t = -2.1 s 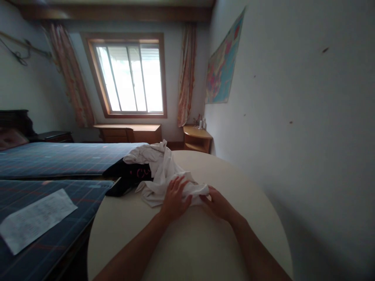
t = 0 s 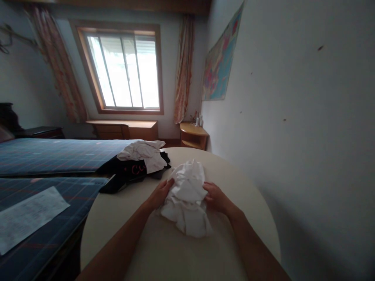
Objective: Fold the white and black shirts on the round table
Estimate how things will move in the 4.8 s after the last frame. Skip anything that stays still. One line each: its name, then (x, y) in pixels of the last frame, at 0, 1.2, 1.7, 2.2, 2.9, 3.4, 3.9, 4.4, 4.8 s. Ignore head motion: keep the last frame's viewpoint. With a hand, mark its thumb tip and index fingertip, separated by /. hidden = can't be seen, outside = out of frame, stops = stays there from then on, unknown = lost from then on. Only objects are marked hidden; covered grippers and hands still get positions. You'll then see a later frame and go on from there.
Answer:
white T-shirt: (187, 197) (196, 200) (194, 222) (192, 217) (196, 221) (201, 227) (199, 226) (195, 233) (191, 232)
left hand: (175, 179)/(180, 183) (170, 179)/(171, 177) (167, 180)/(170, 177) (151, 169)/(153, 169) (157, 173)/(157, 168) (192, 199)/(190, 181) (176, 196)/(178, 189) (182, 206)/(191, 203) (180, 195)/(182, 196)
right hand: (200, 196)/(198, 195) (215, 204)/(217, 206) (200, 202)/(199, 193) (217, 174)/(221, 171) (216, 178)/(218, 176) (197, 197)/(194, 197) (204, 192)/(204, 190) (208, 212)/(205, 212) (203, 218)/(196, 209)

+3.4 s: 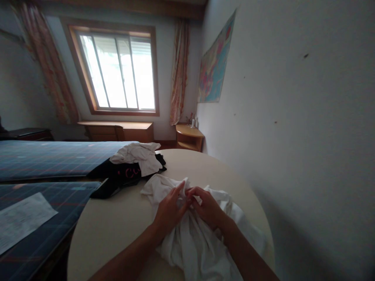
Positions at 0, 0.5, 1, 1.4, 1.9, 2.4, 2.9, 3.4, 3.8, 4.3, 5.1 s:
white T-shirt: (196, 230) (195, 229) (191, 237) (188, 236) (194, 224) (197, 232) (196, 215) (197, 218) (197, 216) stops
left hand: (187, 201)/(185, 184) (171, 198)/(174, 192) (177, 209)/(186, 205) (176, 198)/(178, 198) (159, 175)/(162, 177) (180, 218)/(181, 193) (165, 183)/(166, 175) (166, 181)/(167, 180) (160, 179)/(162, 175) (175, 238)/(178, 231) (163, 187)/(163, 176)
right hand: (192, 200)/(189, 200) (200, 194)/(199, 192) (203, 214)/(201, 214) (199, 221)/(191, 212) (219, 172)/(219, 174) (205, 202)/(203, 196) (217, 182)/(221, 172) (226, 186)/(225, 186) (231, 185)/(226, 181) (225, 187)/(224, 188) (218, 213)/(209, 209)

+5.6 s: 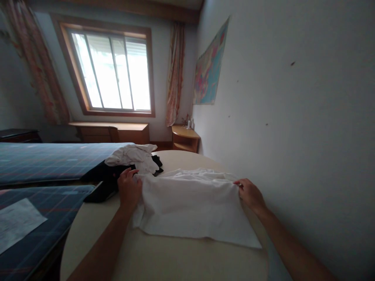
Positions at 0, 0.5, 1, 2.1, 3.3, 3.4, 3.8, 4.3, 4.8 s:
white T-shirt: (192, 206) (190, 201) (190, 205) (194, 226) (189, 214) (188, 213) (188, 209) (184, 217) (187, 219)
left hand: (138, 178)/(138, 171) (177, 232)/(180, 215) (180, 239)/(180, 236) (189, 230)/(189, 226) (177, 185)/(172, 177) (176, 183)/(171, 176) (179, 180)/(180, 172) (175, 195)/(176, 184) (180, 191)/(174, 182)
right hand: (241, 186)/(234, 184) (203, 221)/(199, 210) (204, 222)/(203, 217) (206, 218)/(203, 213) (195, 180)/(200, 176) (193, 177)/(199, 173) (192, 175)/(196, 170) (186, 186)/(190, 177) (196, 187)/(197, 181)

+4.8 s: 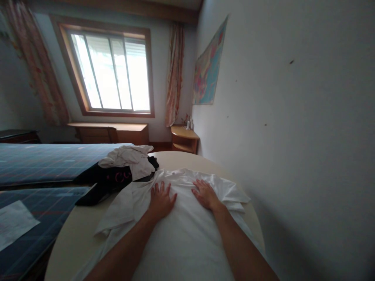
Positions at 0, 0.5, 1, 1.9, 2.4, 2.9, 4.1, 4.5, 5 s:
left hand: (176, 193)/(170, 183) (174, 194)/(170, 184) (174, 195)/(171, 184) (173, 190)/(170, 181) (172, 193)/(172, 185) (172, 194)/(172, 187) (175, 196)/(174, 187) (176, 197)/(175, 186) (178, 197)/(178, 188)
right hand: (193, 189)/(194, 182) (220, 185)/(220, 183) (199, 183)/(207, 178) (189, 177)/(192, 173) (217, 185)/(221, 186) (228, 186)/(228, 187) (209, 185)/(216, 181) stops

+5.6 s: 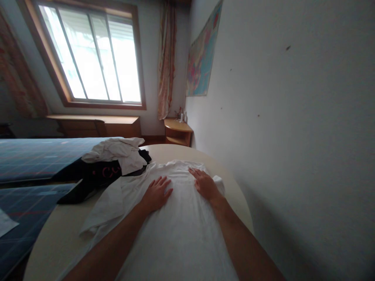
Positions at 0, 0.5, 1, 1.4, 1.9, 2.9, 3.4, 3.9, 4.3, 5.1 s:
left hand: (171, 189)/(171, 182) (170, 190)/(171, 181) (170, 190)/(171, 181) (169, 190)/(171, 181) (170, 190)/(171, 181) (181, 199)/(186, 185) (181, 195)/(186, 189) (179, 191)/(183, 190) (181, 194)/(187, 187) (177, 189)/(182, 189)
right hand: (197, 181)/(188, 169) (201, 186)/(200, 182) (198, 182)/(202, 177) (193, 188)/(194, 187) (188, 191)/(189, 178) (207, 174)/(209, 175) (203, 171)/(203, 169) (203, 169)/(203, 169) (204, 166)/(205, 168) (197, 169)/(200, 165)

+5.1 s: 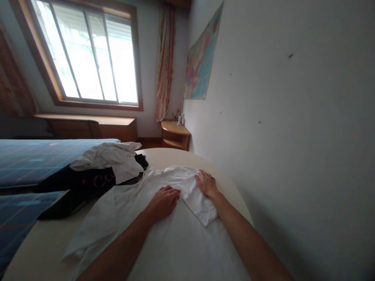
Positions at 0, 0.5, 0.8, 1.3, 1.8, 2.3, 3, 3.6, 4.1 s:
white T-shirt: (173, 226) (173, 227) (173, 227) (173, 229) (174, 229) (172, 230) (171, 226) (170, 220) (171, 216)
left hand: (176, 199)/(182, 199) (173, 196)/(182, 191) (173, 195)/(180, 191) (172, 190)/(176, 190) (172, 193)/(178, 188) (176, 195)/(180, 191) (181, 204)/(184, 192) (164, 172)/(161, 168) (174, 174)/(173, 166)
right hand: (196, 176)/(200, 171) (187, 188)/(195, 179) (183, 196)/(185, 184) (195, 188)/(197, 180) (189, 217)/(190, 210) (204, 220)/(200, 217) (186, 177)/(190, 170) (189, 175)/(192, 170) (192, 170)/(192, 169)

